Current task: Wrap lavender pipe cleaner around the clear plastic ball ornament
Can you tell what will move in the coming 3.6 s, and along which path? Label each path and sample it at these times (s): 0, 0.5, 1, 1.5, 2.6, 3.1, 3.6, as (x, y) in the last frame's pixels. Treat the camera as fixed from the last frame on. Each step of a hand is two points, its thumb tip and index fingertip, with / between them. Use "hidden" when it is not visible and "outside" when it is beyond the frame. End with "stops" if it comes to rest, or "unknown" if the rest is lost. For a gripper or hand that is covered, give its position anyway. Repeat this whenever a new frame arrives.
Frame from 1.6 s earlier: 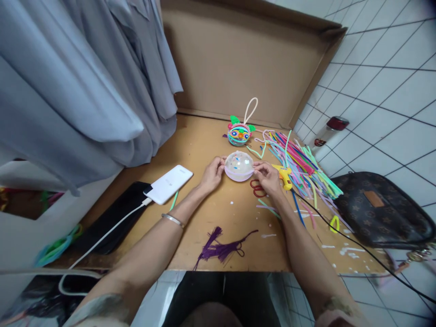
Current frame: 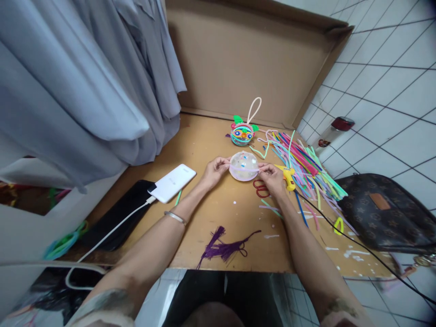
lavender pipe cleaner: (244, 170) (242, 176) (241, 180) (239, 179) (241, 176) (241, 173) (239, 171)
left hand: (232, 166)/(228, 166) (231, 166)/(227, 165) (230, 167)/(225, 165) (230, 165)/(224, 164) (227, 163)/(227, 164) (226, 168)/(229, 165) (241, 176)/(229, 162)
right hand: (257, 170)/(259, 172) (256, 171)/(257, 172) (255, 172)/(257, 173) (254, 173)/(255, 174) (254, 173)/(256, 172) (254, 172)/(255, 172) (248, 172)/(249, 172)

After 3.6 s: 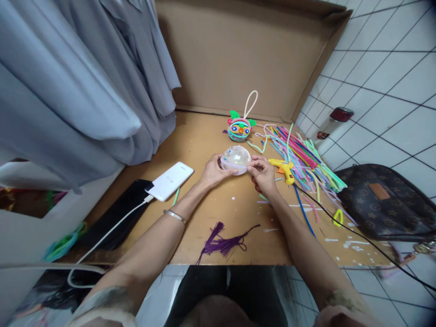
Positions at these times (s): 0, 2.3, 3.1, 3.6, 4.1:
right hand: (246, 167)/(247, 167) (251, 166)/(255, 160) stops

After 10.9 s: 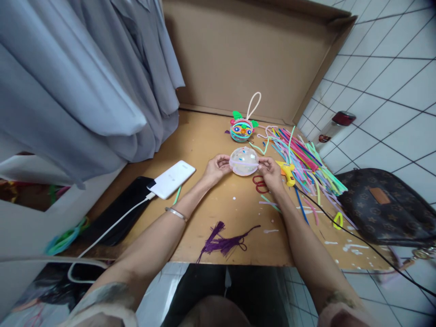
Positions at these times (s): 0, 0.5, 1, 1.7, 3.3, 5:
right hand: (257, 166)/(258, 161) (257, 166)/(258, 161) (256, 165)/(258, 161) (256, 165)/(258, 161) (248, 166)/(250, 163) (244, 167)/(243, 168)

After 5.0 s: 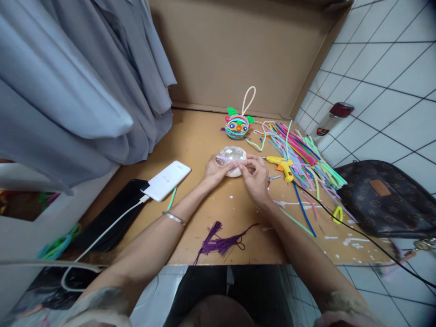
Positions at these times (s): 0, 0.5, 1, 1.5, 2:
right hand: (240, 165)/(240, 166) (241, 167)/(241, 169) (241, 168)/(241, 168) (240, 164)/(240, 166) (276, 157)/(282, 160)

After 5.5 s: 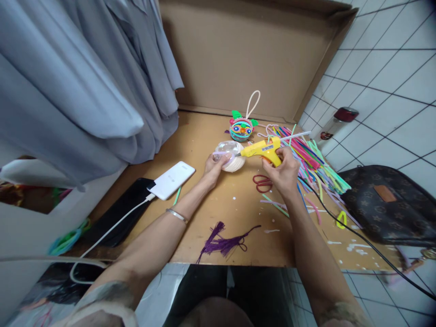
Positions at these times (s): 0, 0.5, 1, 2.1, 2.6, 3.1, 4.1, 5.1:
lavender pipe cleaner: hidden (229, 156) (233, 159) (235, 163) stops
yellow hot glue gun: (266, 149) (282, 155) (279, 166) (284, 169) stops
right hand: (264, 160)/(273, 156) (277, 161)/(285, 162) (266, 161)/(275, 151) (240, 169)/(252, 151) (241, 169)/(252, 152) (243, 170)/(252, 152) stops

